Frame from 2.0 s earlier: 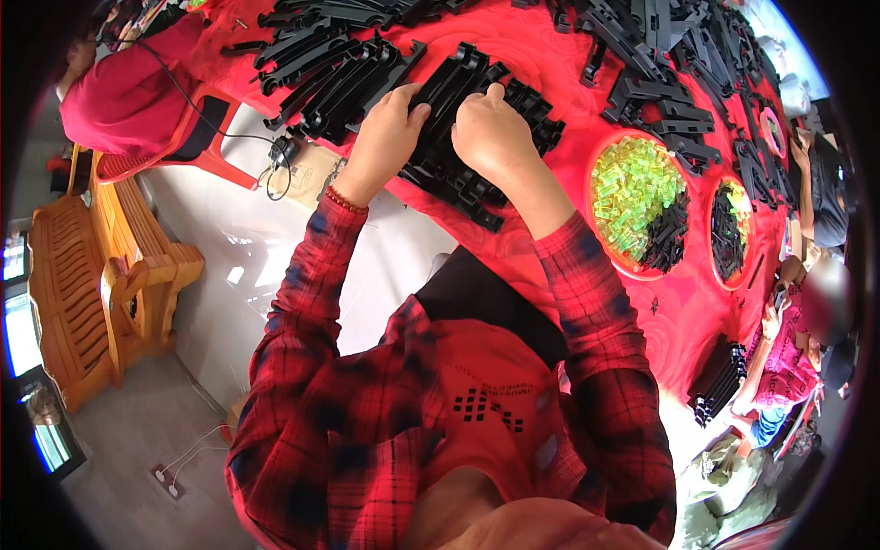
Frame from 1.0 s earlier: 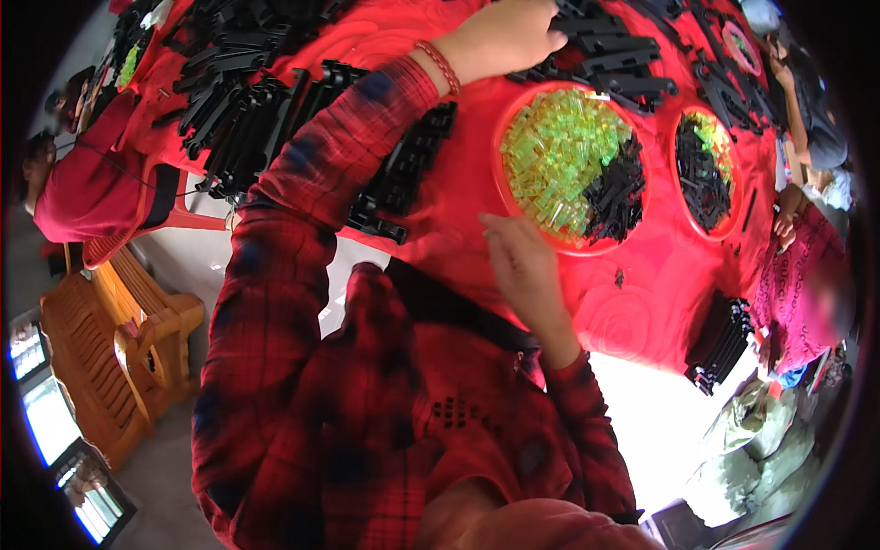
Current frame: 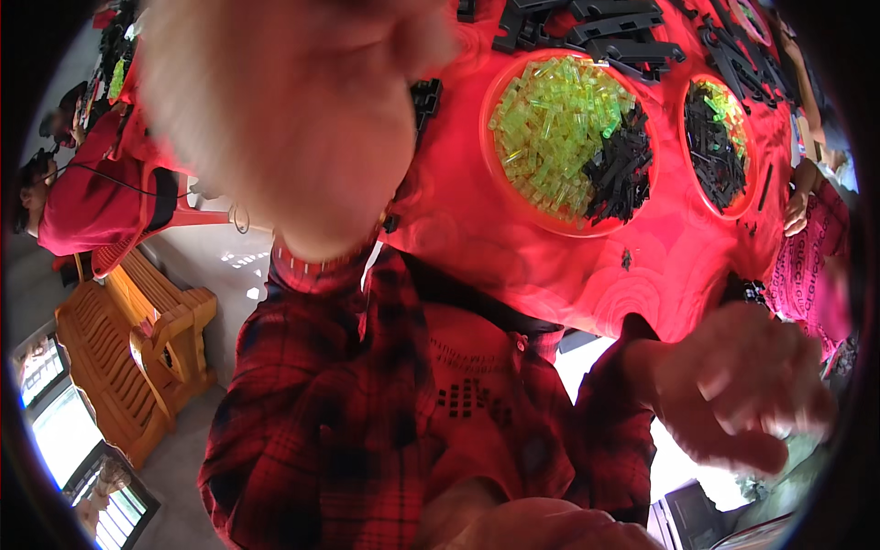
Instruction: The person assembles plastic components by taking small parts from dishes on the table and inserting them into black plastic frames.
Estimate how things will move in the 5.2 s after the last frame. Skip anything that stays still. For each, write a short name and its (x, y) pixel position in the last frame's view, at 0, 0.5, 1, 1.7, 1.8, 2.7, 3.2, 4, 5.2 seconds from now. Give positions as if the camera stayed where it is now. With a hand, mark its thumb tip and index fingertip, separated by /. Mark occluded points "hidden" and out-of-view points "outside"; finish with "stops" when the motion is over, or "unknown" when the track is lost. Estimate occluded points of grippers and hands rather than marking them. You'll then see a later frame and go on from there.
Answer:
long black plastic frame: hidden hidden hidden hidden hidden outside outside (526, 121) (472, 188)
left hand: outside (177, 430)/(250, 430) (243, 500)/(229, 463) outside outside outside outside (469, 105)/(519, 101) (478, 179)/(491, 178)
right hand: (759, 439)/(788, 401) (757, 491)/(787, 460) unknown

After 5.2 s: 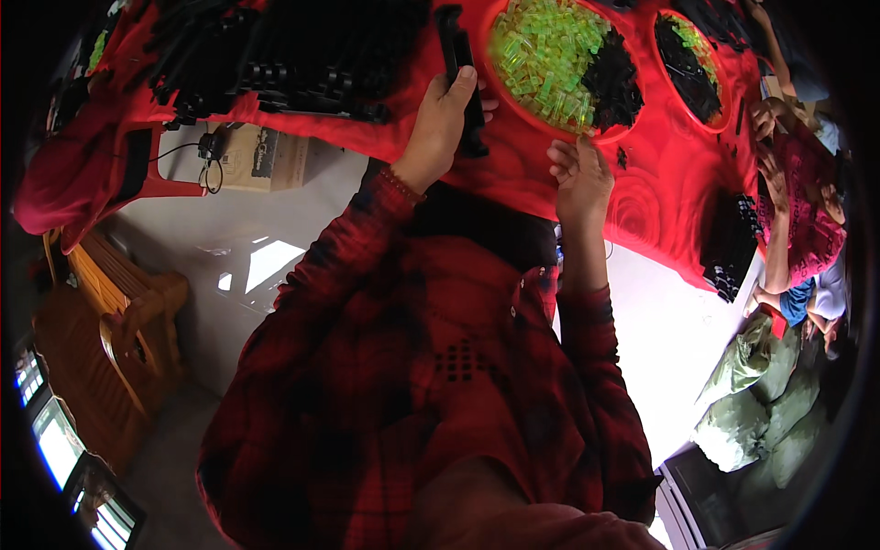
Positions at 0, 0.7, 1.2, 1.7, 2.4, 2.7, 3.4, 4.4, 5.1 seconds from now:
long black plastic frame: (461, 82) (463, 109) (468, 156) (479, 168) (465, 214) (492, 158) (473, 178) (478, 188) (480, 186)
small yellow-green vial: hidden hidden hidden (554, 114) (521, 151) (569, 148) (549, 151) (477, 179) hidden
left hand: (468, 67)/(477, 78) (468, 97)/(477, 104) (460, 145)/(490, 154) (456, 161)/(490, 165) (467, 185)/(489, 210) (458, 171)/(503, 175) (449, 151)/(492, 153) (464, 167)/(488, 172) (466, 168)/(480, 174)
right hand: (586, 137)/(572, 139) (570, 175)/(558, 178) (544, 100)/(565, 93) (561, 122)/(559, 111) (525, 157)/(532, 144) (580, 141)/(592, 140) (569, 153)/(572, 140) (485, 171)/(488, 162) (479, 184)/(482, 181)

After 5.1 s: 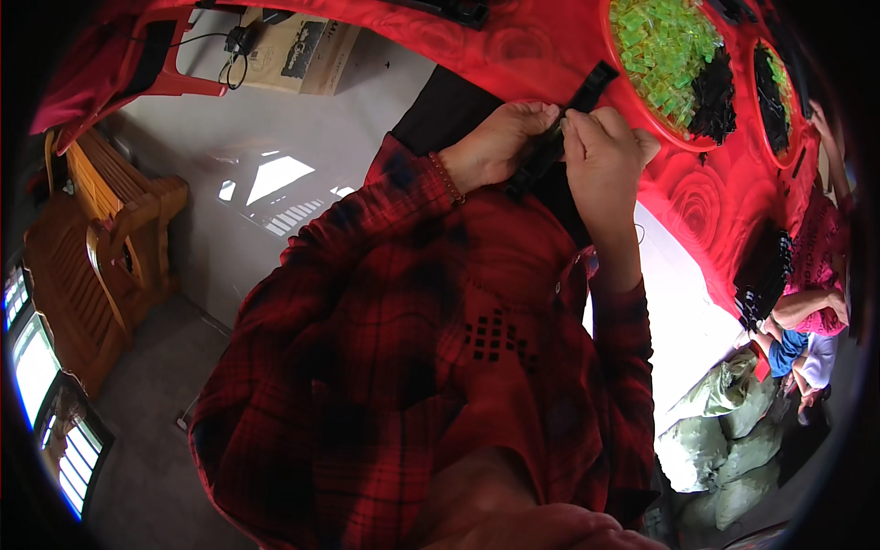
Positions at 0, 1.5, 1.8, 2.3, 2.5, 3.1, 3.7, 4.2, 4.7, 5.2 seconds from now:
long black plastic frame: (561, 129) (565, 126) (568, 124) (570, 120) (573, 123) (567, 120) (583, 132) stops
left hand: (551, 106)/(565, 117) (558, 98)/(590, 106) (554, 100)/(588, 106) (554, 93)/(589, 95) (559, 101)/(588, 99) (548, 90)/(584, 101) (569, 97)/(599, 115) (580, 116)/(590, 125) (586, 94)/(609, 115) (578, 92)/(603, 126)
right hand: (568, 126)/(572, 123) (567, 126)/(594, 106) (562, 121)/(591, 100) (571, 117)/(591, 104) (568, 119)/(578, 113) (589, 126)/(591, 93) (581, 134)/(595, 112) (568, 133)/(581, 113) (617, 141)/(603, 117) (634, 147)/(629, 126)

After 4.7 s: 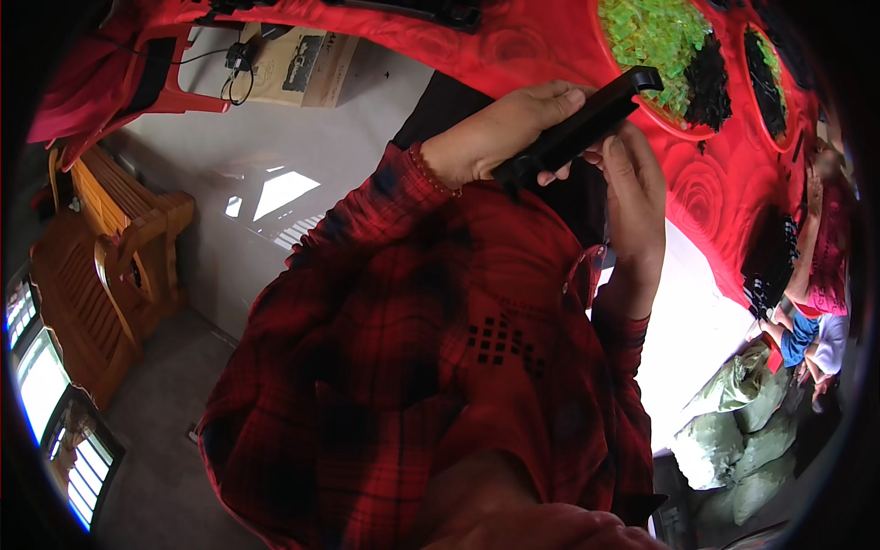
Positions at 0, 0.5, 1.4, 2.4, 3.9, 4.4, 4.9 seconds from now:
long black plastic frame: (577, 131) (578, 127) (583, 133) (586, 131) (569, 107) stops
left hand: (580, 89)/(605, 109) (572, 88)/(599, 120) (575, 94)/(615, 114) (582, 100)/(608, 103) (550, 80)/(571, 110) stops
right hand: (613, 134)/(598, 111) (631, 139)/(625, 119) (623, 145)/(616, 124) (581, 136)/(582, 116) (732, 137)/(736, 129) (701, 86)/(712, 79) (694, 74)/(699, 67)

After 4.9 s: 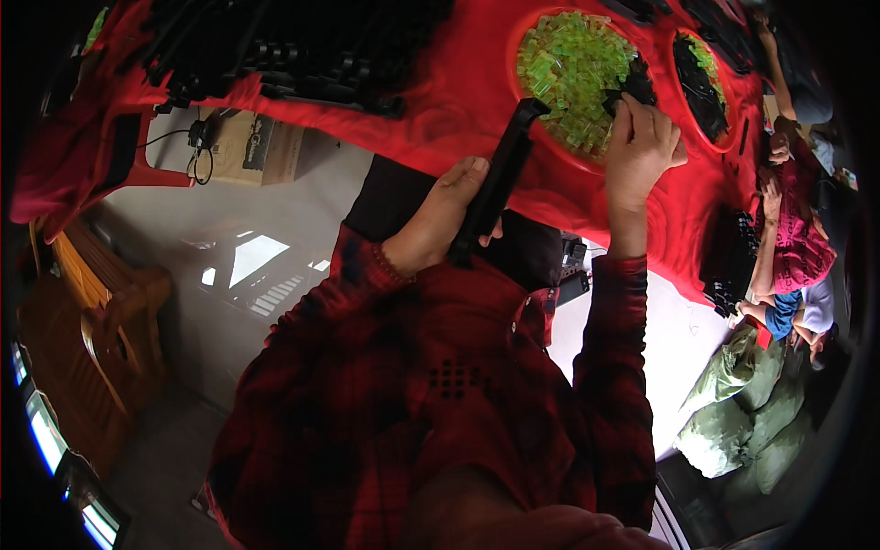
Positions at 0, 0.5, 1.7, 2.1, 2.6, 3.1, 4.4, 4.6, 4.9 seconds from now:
small flat black plastic strip: hidden (653, 114) (551, 158) (546, 161) (543, 165) (562, 171) (556, 177) (512, 178) (483, 187)
left hand: (478, 156)/(498, 182) (477, 156)/(500, 182) (466, 157)/(509, 172) (466, 157)/(507, 170) (467, 160)/(507, 170) (474, 166)/(514, 174) (471, 168)/(504, 183) stops
right hand: (619, 106)/(624, 97) (671, 122)/(661, 109) (572, 166)/(570, 141) (560, 170)/(569, 135) (556, 169)/(567, 137) (570, 166)/(569, 150) (565, 177)/(570, 159) (530, 173)/(530, 163) (494, 177)/(500, 174)

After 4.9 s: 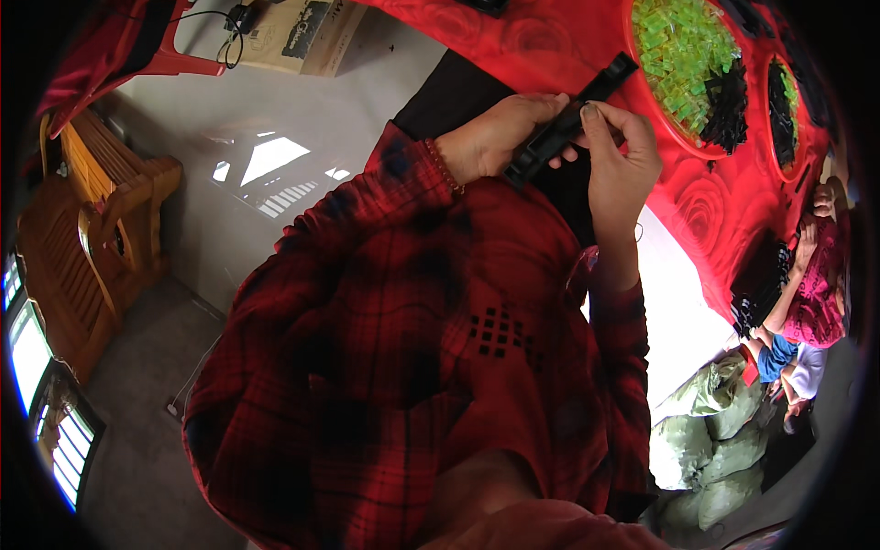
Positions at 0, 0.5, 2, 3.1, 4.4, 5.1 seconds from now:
long black plastic frame: (569, 120) (571, 124) (585, 125) (592, 129) (596, 132) (592, 148)
left hand: (561, 96)/(582, 118) (561, 100)/(584, 121) (573, 137)/(576, 141) (586, 132)/(578, 144) (589, 135)/(586, 141) (570, 164)/(603, 152)
right hand: (587, 110)/(593, 108) (580, 109)/(584, 110) (621, 118)/(647, 98) (603, 133)/(634, 116) (596, 139)/(638, 123) (634, 135)/(650, 117)

